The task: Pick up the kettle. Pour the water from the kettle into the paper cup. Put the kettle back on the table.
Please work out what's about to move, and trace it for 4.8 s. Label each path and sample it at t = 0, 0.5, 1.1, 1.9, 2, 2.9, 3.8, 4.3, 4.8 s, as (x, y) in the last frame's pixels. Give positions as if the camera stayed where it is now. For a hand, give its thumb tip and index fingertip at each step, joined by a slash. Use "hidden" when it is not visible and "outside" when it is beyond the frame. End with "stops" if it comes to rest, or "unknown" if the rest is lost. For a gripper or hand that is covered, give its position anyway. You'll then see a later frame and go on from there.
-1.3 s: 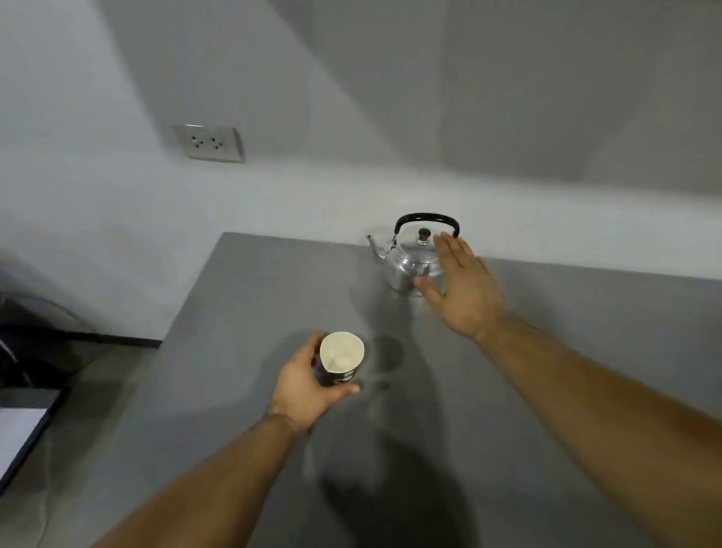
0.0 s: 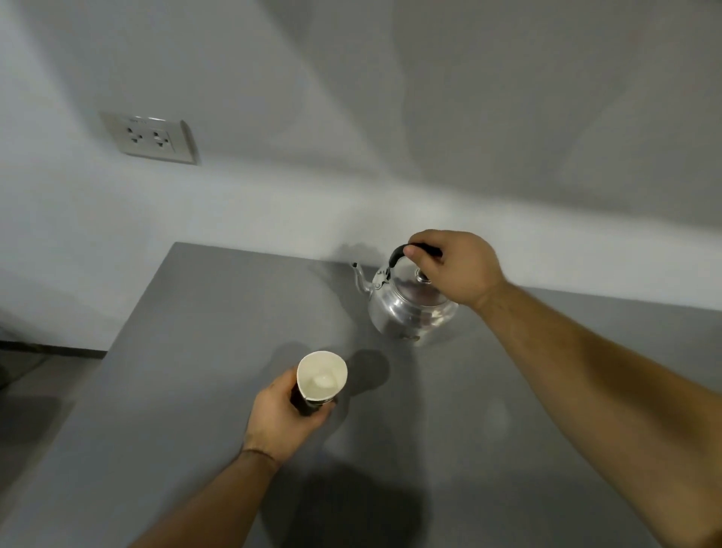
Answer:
silver kettle with black handle: (412, 299) (429, 378) (430, 394) (429, 389) (430, 388) (434, 382) (424, 378) (420, 386) (403, 340)
right hand: (409, 245)/(407, 250) (410, 300)/(399, 304) (371, 323)/(378, 335) (344, 316)/(373, 334) (343, 315)/(371, 331) (337, 322)/(370, 337) (336, 319)/(367, 334) (388, 327)/(385, 341) (410, 282)/(400, 289)

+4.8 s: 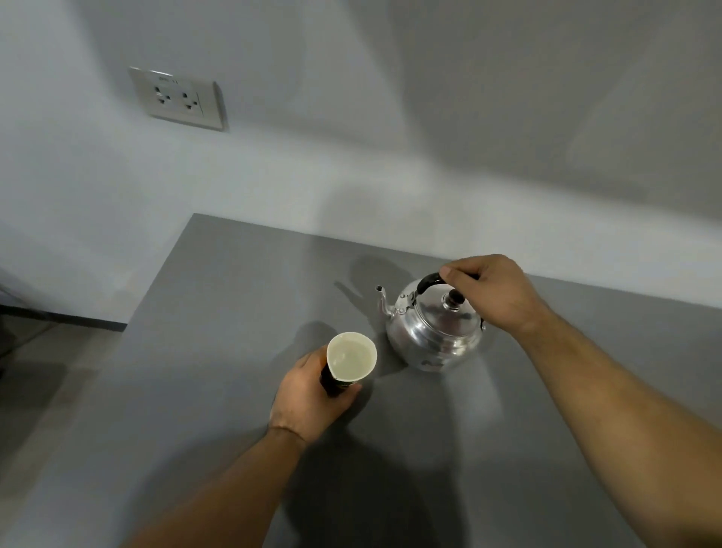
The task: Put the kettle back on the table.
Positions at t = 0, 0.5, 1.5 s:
silver kettle with black handle: (435, 324) (432, 284) (433, 268)
right hand: (446, 266)/(434, 273) (437, 228)/(428, 238) (442, 209)/(435, 217)

